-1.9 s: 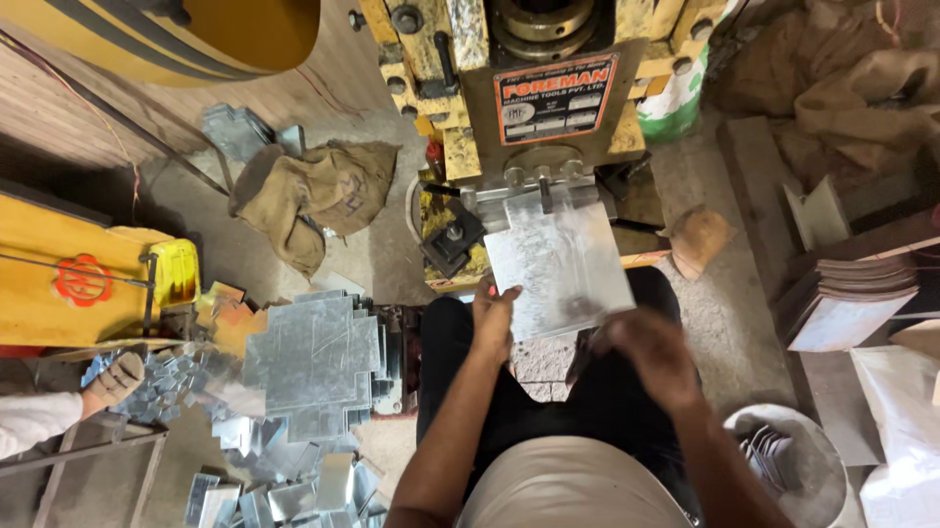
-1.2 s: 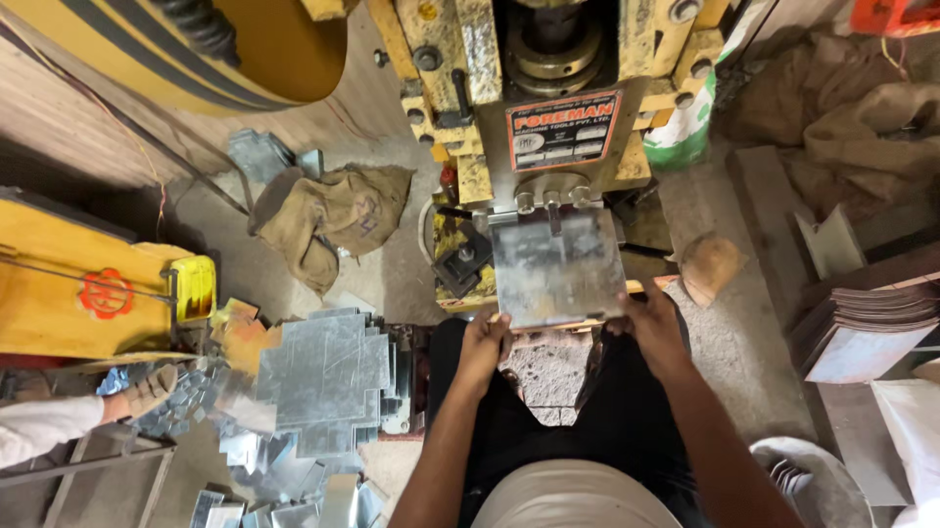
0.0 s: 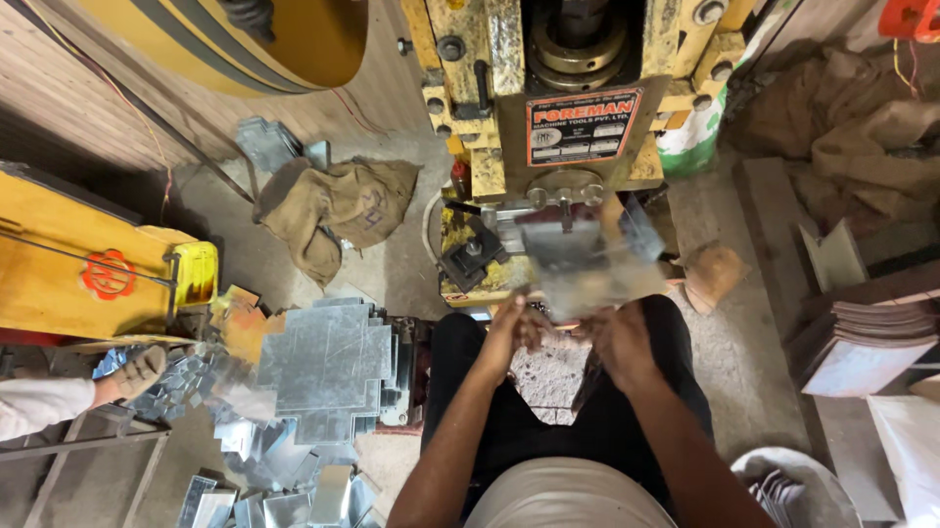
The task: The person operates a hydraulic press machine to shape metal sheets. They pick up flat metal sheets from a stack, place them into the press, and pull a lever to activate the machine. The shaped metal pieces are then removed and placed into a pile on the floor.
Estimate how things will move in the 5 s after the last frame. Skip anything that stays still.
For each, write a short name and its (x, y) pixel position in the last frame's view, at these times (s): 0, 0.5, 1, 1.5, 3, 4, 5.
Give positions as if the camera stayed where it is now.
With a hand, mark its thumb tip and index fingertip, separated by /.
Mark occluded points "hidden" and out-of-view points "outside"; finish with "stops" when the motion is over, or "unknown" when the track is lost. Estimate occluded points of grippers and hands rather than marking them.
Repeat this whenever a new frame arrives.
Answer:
notched galvanized metal sheet: (587, 261) (564, 256) (564, 257) (566, 240) (562, 247) (335, 516) hidden
notched galvanized metal sheet: (323, 358) (323, 358) (323, 358) (323, 358) (323, 358) (323, 358) (337, 380)
left hand: (519, 296)/(534, 285) (515, 296)/(513, 286) (537, 346)/(549, 343) (566, 263)/(578, 287) (519, 270)/(495, 251) (514, 347)/(517, 334) (339, 437)/(336, 458)
right hand: (607, 302)/(605, 290) (579, 299)/(566, 313) (576, 302)/(565, 303) (651, 291)/(605, 298) (588, 265)/(637, 225) (449, 434)/(430, 445) (499, 376)/(486, 379)

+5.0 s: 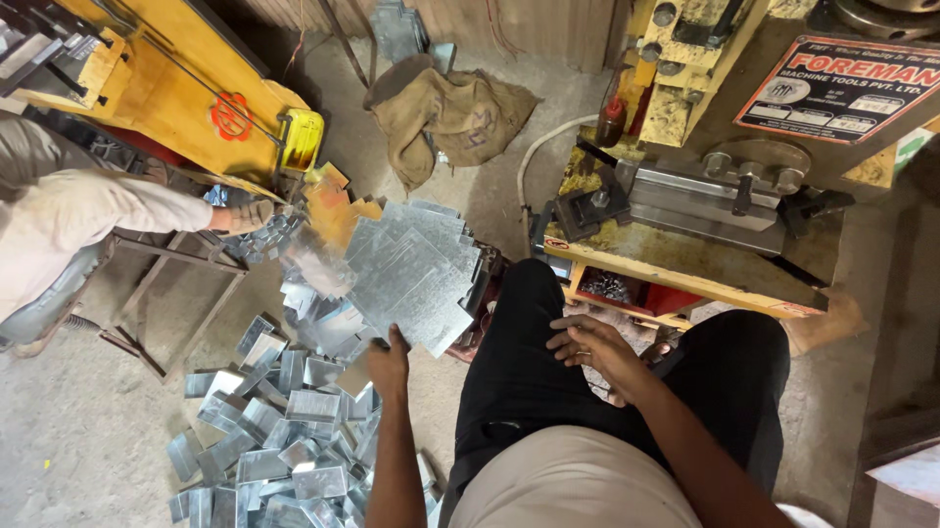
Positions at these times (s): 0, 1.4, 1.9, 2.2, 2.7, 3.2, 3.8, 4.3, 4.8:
notched galvanized metal sheet: (410, 277) (672, 256) (679, 254) (669, 245) (697, 271) (679, 249) (680, 247) (710, 255) (677, 241)
left hand: (394, 327)/(383, 345) (602, 273)/(612, 258) (584, 244)/(599, 273) (579, 237)/(604, 291) (637, 284)/(633, 260) (616, 275)/(613, 257) (583, 237)/(612, 253) (615, 260)/(636, 263) (624, 263)/(617, 237)
right hand: (572, 331)/(555, 328) (725, 315)/(739, 290) (780, 300)/(745, 290) (743, 253)/(728, 246) (657, 381)/(638, 383) (728, 311)/(732, 288) (786, 289)/(738, 283) (751, 286)/(759, 271) (680, 290)/(666, 294)

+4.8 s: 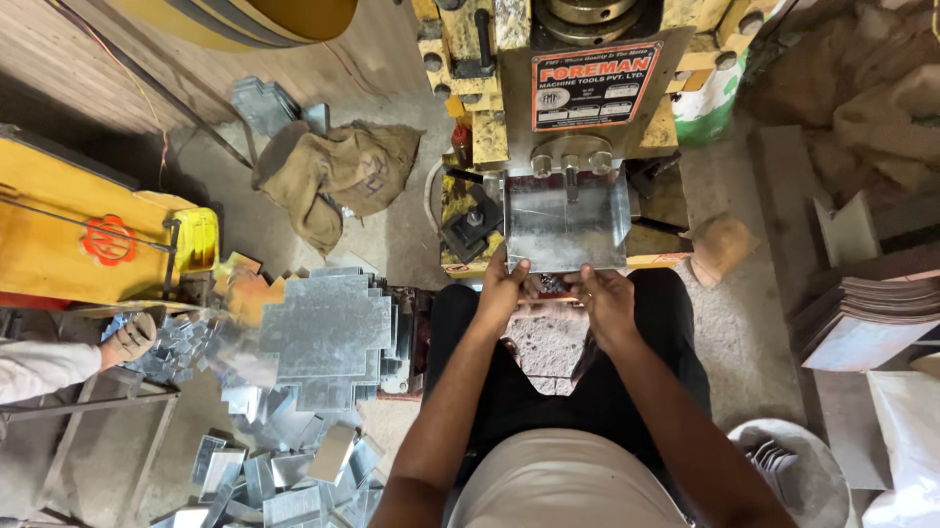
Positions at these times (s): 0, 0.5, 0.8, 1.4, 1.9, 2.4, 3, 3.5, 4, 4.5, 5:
notched galvanized metal sheet: (566, 223) (567, 196) (564, 195) (575, 281) (564, 212) (564, 203) (573, 215) (447, 325) hidden hidden hidden
notched galvanized metal sheet: (325, 327) (325, 327) (325, 327) (325, 327) (325, 327) (325, 327) (325, 327) (325, 327) (325, 327) (325, 343) (305, 331)
left hand: (527, 260)/(516, 237) (566, 296)/(567, 286) (571, 218)/(577, 233) (528, 279)/(534, 291) (524, 247)/(522, 235) (519, 237)/(498, 218) (523, 262)/(495, 222) (505, 339)/(503, 321) (335, 315)/(296, 310) (290, 373)/(268, 393) (273, 349)/(251, 356)
right hand: (585, 266)/(577, 272) (599, 265)/(585, 257) (626, 259)/(591, 262) (673, 249)/(607, 242) (592, 247)/(624, 208) (600, 236)/(633, 196) (628, 239)/(625, 215) (498, 330)/(494, 291) (453, 365)/(436, 365) (492, 355)/(476, 357) (525, 343)/(509, 342)

